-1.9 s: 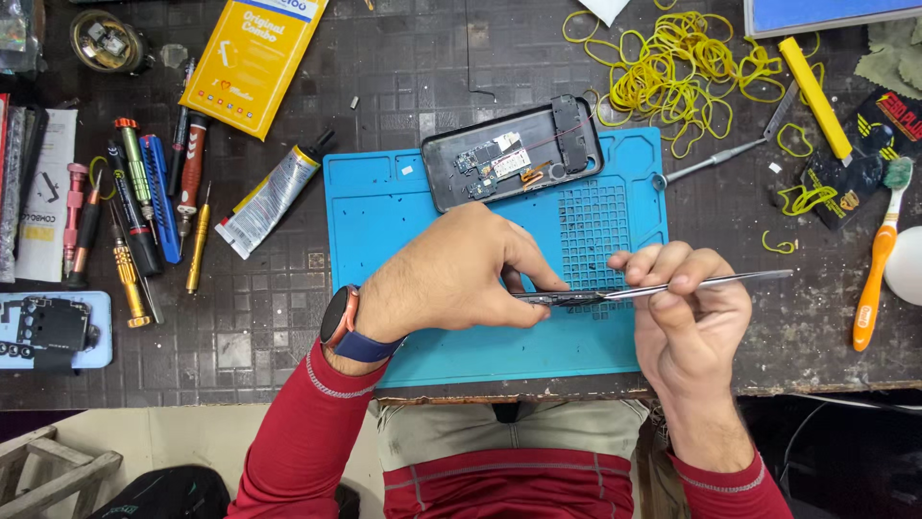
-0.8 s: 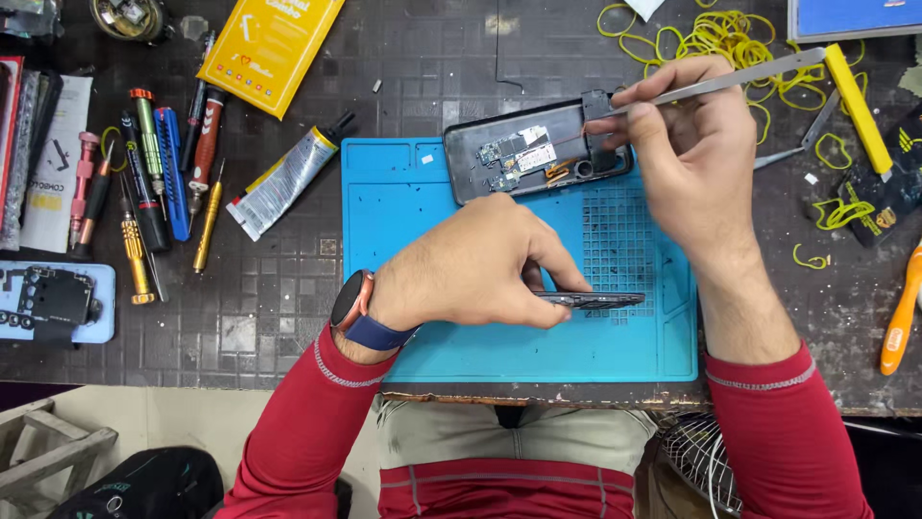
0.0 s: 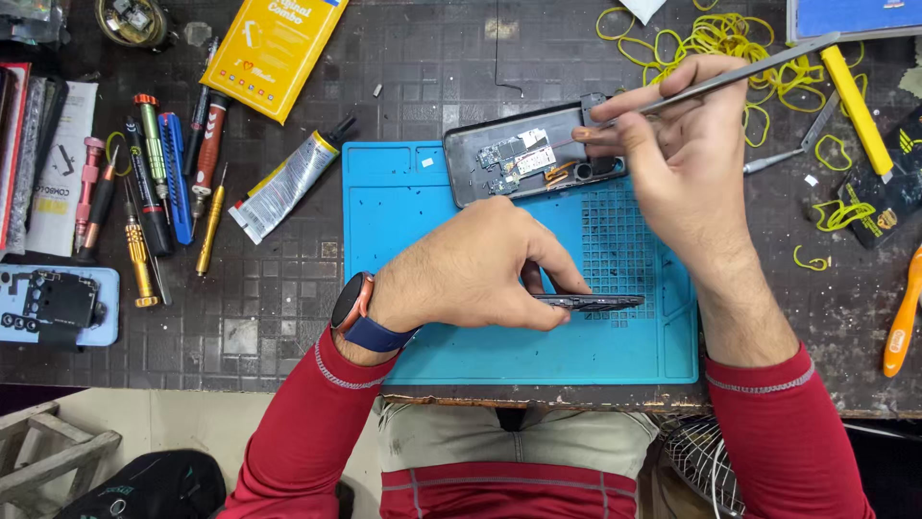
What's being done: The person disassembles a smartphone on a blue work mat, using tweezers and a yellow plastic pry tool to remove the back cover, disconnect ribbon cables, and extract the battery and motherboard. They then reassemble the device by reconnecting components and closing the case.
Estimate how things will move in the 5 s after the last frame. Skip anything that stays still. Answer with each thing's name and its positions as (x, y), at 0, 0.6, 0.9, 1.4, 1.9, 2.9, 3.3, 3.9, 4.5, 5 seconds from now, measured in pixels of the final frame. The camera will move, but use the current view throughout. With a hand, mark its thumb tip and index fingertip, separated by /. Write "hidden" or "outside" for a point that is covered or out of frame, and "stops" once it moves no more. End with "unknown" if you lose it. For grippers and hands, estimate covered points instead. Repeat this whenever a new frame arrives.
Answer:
opened black smartphone: (565, 301) (561, 293) (575, 299) (578, 200) (560, 201) (574, 222) (571, 231) (467, 247) stops
long steel tweezers: (716, 82) (730, 80) (762, 68) (796, 61) (793, 64) (774, 66) (774, 64) (768, 65) (759, 67) (755, 63)
left hand: (559, 315)/(579, 290) (564, 306)/(577, 277) (587, 297)/(604, 268) (551, 154)/(581, 130) (544, 165)/(606, 149) (567, 182)/(592, 167) (572, 173)/(600, 170) (501, 161)/(575, 210) (505, 184)/(509, 251) (483, 166)/(506, 236)
right hand: (633, 115)/(671, 85) (640, 111)/(681, 82) (665, 101)/(709, 75) (698, 89)/(743, 65) (727, 78)/(745, 67) (716, 72)/(710, 61) (715, 68)/(710, 63) (708, 74)/(701, 68) (701, 81)/(691, 75) (699, 77)/(692, 71)

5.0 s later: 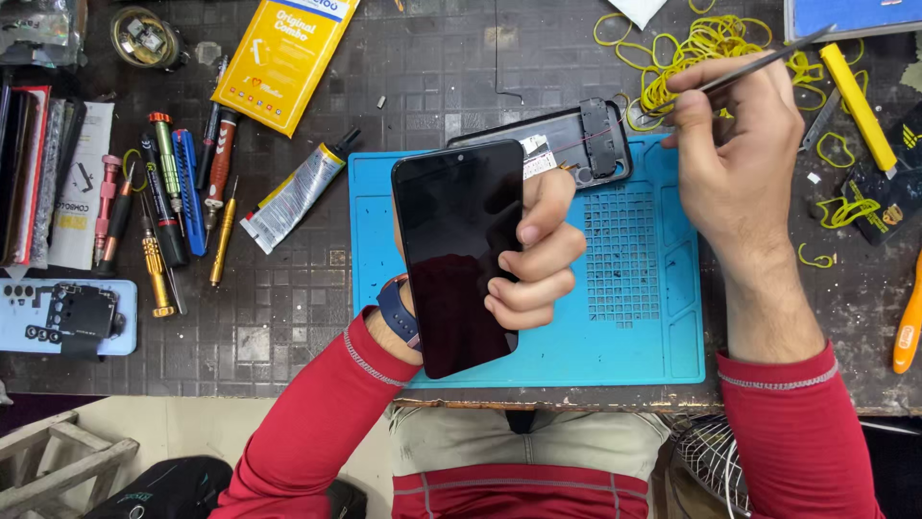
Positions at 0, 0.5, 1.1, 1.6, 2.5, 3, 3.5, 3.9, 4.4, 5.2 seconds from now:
opened black smartphone: (460, 257) (461, 248) (570, 275) (561, 251) (568, 254) (569, 262) (569, 276) (568, 288) (570, 295) (545, 291)
long steel tweezers: (743, 71) (733, 77) (766, 67) (762, 71) (754, 77) (757, 76) (752, 83) (746, 79) (763, 74) (735, 94)
left hand: (478, 176)/(502, 243) (435, 161)/(495, 219) (585, 194)/(607, 214) (555, 165)/(589, 191) (564, 177)/(598, 192) (569, 185)/(590, 191) (589, 212)/(601, 221) (577, 252)/(584, 214) (579, 276)/(616, 205) (564, 272)/(617, 244)
right hand: (689, 85)/(683, 80) (682, 92)/(675, 90) (718, 82)/(726, 61) (725, 101)/(732, 74) (723, 104)/(727, 77) (749, 95)/(736, 69) (744, 96)/(727, 70) (739, 96)/(722, 72) (745, 95)/(723, 73) (866, 75)/(840, 75)

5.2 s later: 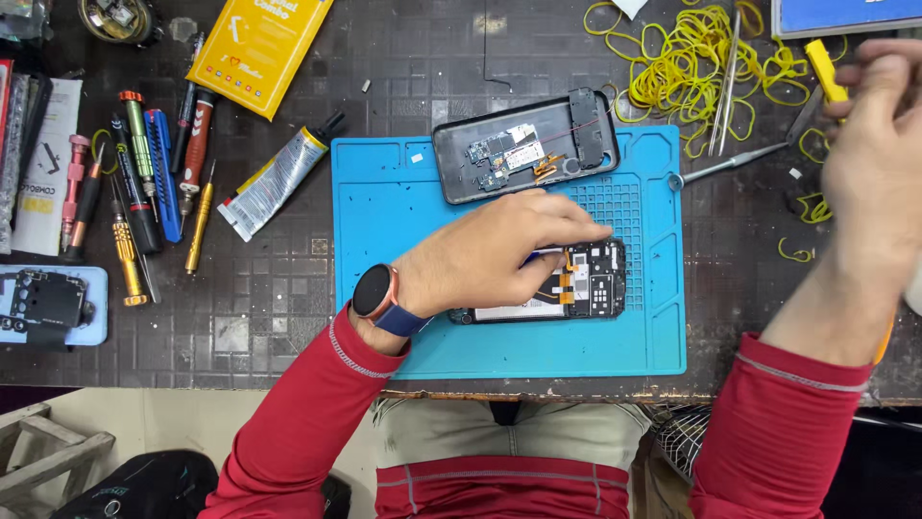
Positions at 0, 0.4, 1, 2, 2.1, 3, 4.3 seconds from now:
opened black smartphone: (536, 283) (537, 286) (526, 285) (526, 303) stops
silver precision screwdriver: (728, 164) (722, 175) (852, 67) (803, 154) (809, 158) (630, 203) (511, 300)
thin metal cutter blade: (804, 115) (804, 115) hidden (765, 163) (768, 161) (766, 187) (766, 187)
left hand: (556, 263)/(610, 235) (552, 237)/(577, 211) (542, 248)/(554, 225) (541, 251)/(559, 228) (543, 249)/(561, 228) (538, 284)/(568, 228) (585, 262)/(576, 234)
right hand: (871, 60)/(844, 59) (705, 202)/(708, 170) (896, 92)/(833, 82) (874, 93)/(797, 129) (880, 93)/(797, 127) (581, 187)/(590, 168) (502, 326)/(518, 281)

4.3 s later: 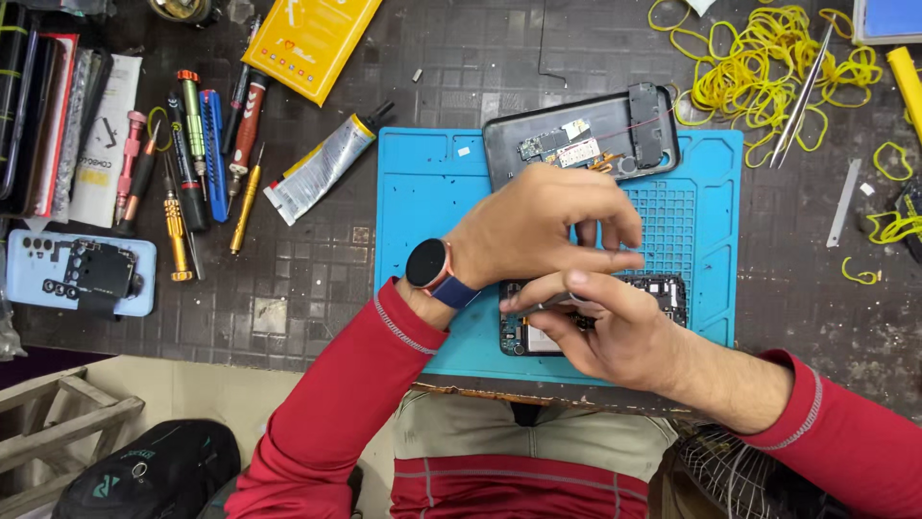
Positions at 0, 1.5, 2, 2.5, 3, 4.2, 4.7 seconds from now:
silver precision screwdriver: (555, 301) (527, 340) (534, 326) (543, 329) (542, 327) (548, 319) (548, 311)
left hand: (634, 269)/(627, 241) (558, 95)/(525, 100) (554, 94)/(525, 99) (559, 99)/(529, 102) (556, 92)/(525, 99) (558, 100)/(529, 105) (560, 100)/(531, 105)
right hand: (540, 326)/(568, 282) (531, 350)/(522, 334) (532, 342)/(544, 318) (532, 347)/(535, 331) (529, 340)/(536, 322) (544, 336)/(554, 307) (529, 341)/(560, 304)

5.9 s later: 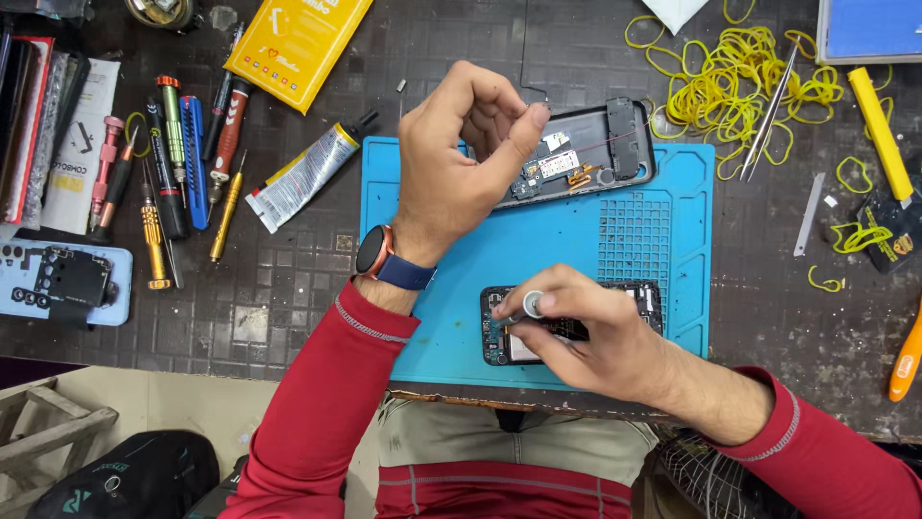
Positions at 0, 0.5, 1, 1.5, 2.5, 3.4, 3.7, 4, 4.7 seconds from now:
opened black smartphone: (571, 323) (571, 323) (571, 323) (571, 323) (571, 323) (583, 321) (583, 324) (600, 296) (543, 169)
silver precision screwdriver: (526, 308) (562, 271) (703, 157) (704, 156) (748, 155) (778, 143) (779, 141) (772, 146) (772, 146)
left hand: (539, 108)/(514, 115) (547, 115)/(518, 116) (576, 177)/(561, 185) (580, 212)/(571, 205) (517, 155)/(506, 147) (590, 371)/(591, 288) (585, 368)/(586, 289) (608, 341)/(607, 244) (501, 139)/(599, 148)
right hand: (519, 331)/(544, 298) (554, 292)/(607, 235) (670, 177)/(798, 112) (672, 175)/(797, 113) (726, 162)/(759, 77) (757, 150)/(798, 115) (759, 148)/(798, 117) (765, 143)/(801, 117) (744, 120)/(781, 81)

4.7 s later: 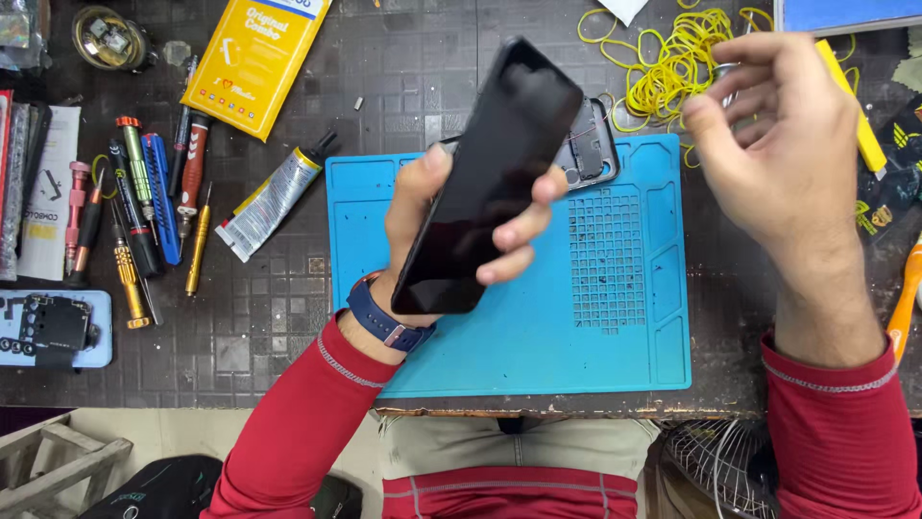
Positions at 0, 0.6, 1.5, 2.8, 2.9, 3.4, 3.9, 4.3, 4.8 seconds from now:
opened black smartphone: (487, 179) (498, 168) (470, 169) (485, 182) (486, 184) (494, 189) (526, 213) (537, 219) (529, 216)
left hand: (438, 154)/(545, 150) (470, 156)/(484, 91) (477, 164)/(507, 104) (488, 175)/(525, 121) (489, 177)/(530, 125) (497, 192)/(535, 130) (535, 213)/(581, 171) (544, 217)/(587, 177) (537, 209)/(583, 174)
right hand: (697, 103)/(730, 59) (637, 138)/(623, 125) (553, 252)/(550, 241) (544, 269)/(548, 238) (543, 268)/(549, 236) (538, 274)/(540, 242) (844, 104)/(876, 80) (779, 195)/(824, 195) (779, 203)/(800, 200)

